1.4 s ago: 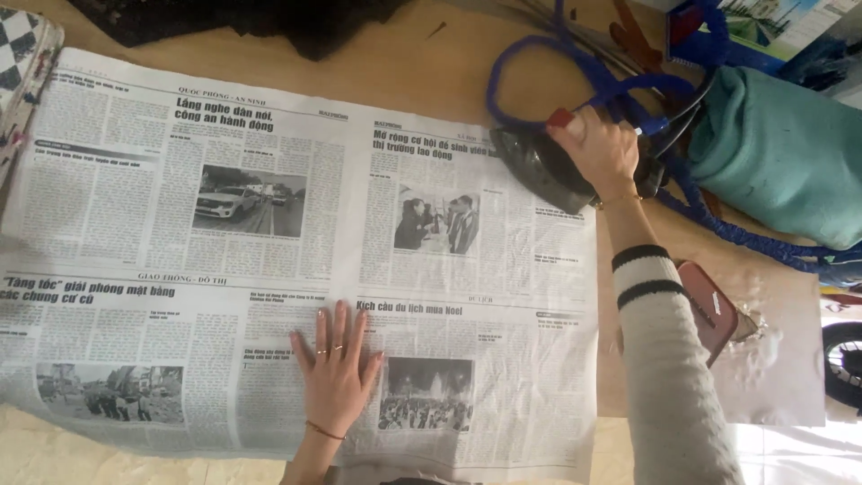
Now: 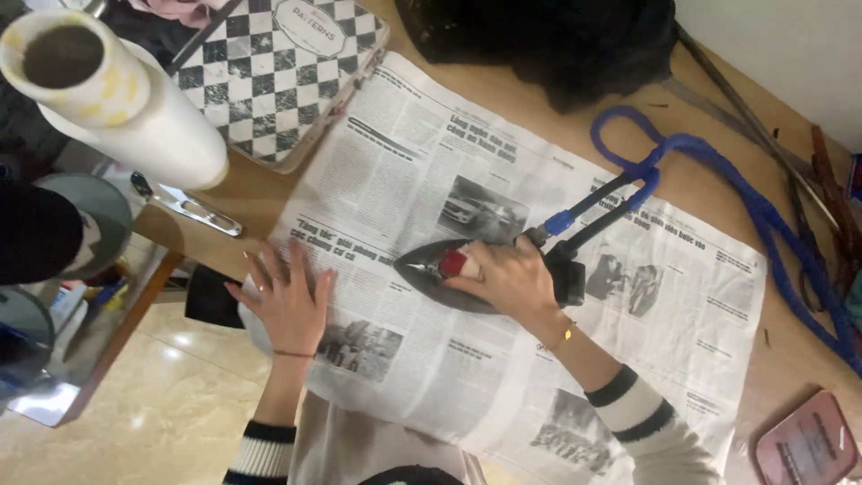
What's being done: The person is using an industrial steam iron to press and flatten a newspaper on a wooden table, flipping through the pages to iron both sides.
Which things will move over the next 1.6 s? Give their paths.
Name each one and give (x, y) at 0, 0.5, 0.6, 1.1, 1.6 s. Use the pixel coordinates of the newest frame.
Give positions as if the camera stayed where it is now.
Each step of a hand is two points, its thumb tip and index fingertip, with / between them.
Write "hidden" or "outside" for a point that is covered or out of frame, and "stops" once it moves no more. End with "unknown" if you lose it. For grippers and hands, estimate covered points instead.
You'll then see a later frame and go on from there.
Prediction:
black steam iron with red button: (482, 276) (508, 274) (504, 275) (490, 268) (433, 203)
open newspaper: (509, 299) (495, 293) (491, 293) (524, 301) (522, 290)
left hand: (336, 265)/(297, 235) (323, 233)/(289, 212) (327, 232)/(284, 203) (345, 222)/(309, 198) (272, 299)/(244, 280)
right hand: (451, 281)/(481, 258) (480, 268)/(511, 241) (478, 271)/(510, 244) (458, 262)/(492, 237) (403, 173)/(431, 157)

